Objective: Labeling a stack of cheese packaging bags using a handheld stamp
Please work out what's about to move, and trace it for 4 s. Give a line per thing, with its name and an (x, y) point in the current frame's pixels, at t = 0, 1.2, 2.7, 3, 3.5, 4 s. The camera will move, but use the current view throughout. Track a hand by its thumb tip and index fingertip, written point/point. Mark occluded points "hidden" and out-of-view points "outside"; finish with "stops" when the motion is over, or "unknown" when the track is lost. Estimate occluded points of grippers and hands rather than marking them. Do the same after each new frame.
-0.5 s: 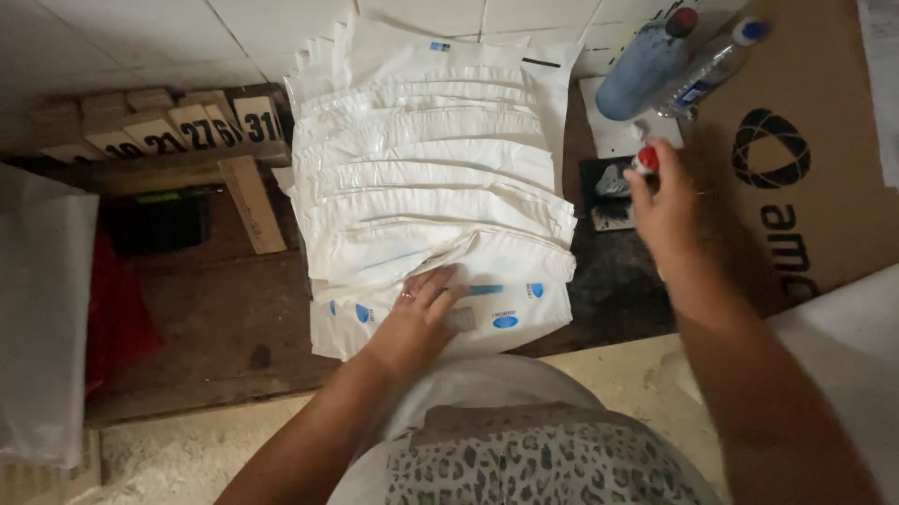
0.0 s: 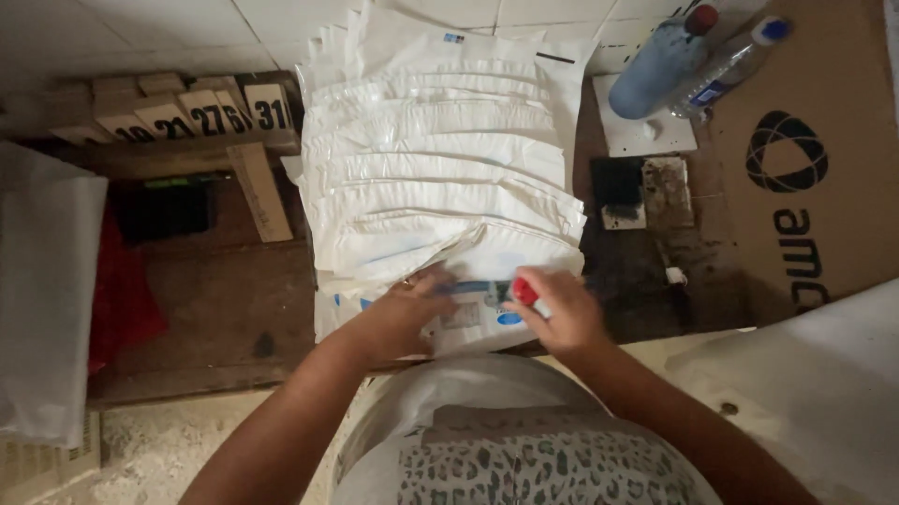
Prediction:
red-handled hand stamp: (517, 292) (515, 263) (672, 181) (514, 292) (592, 263) (486, 302)
left hand: (429, 351)/(456, 314) (495, 326)/(489, 341) (451, 264)/(443, 260) (466, 332)/(479, 279) (450, 300)/(451, 295) (448, 246)/(442, 244)
right hand: (507, 307)/(515, 270) (506, 275)/(514, 240) (670, 182)/(717, 155) (506, 304)/(513, 273) (600, 271)/(627, 231) (476, 312)/(481, 279)

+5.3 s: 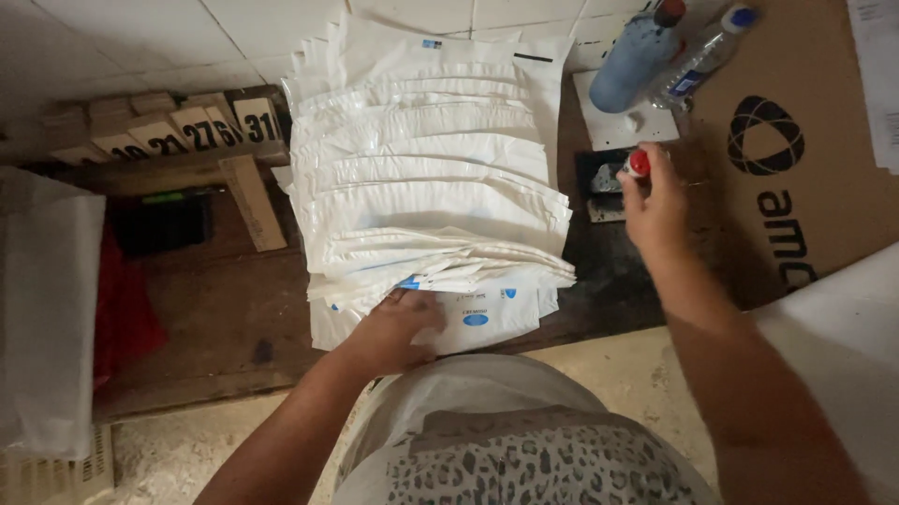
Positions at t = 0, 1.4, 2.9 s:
red-handled hand stamp: (628, 168) (492, 282) hidden
left hand: (432, 356)/(442, 326) (437, 218)/(429, 212) (397, 284)/(384, 252)
right hand: (619, 173)/(640, 146) (480, 296)/(488, 262) (531, 251)/(532, 229)

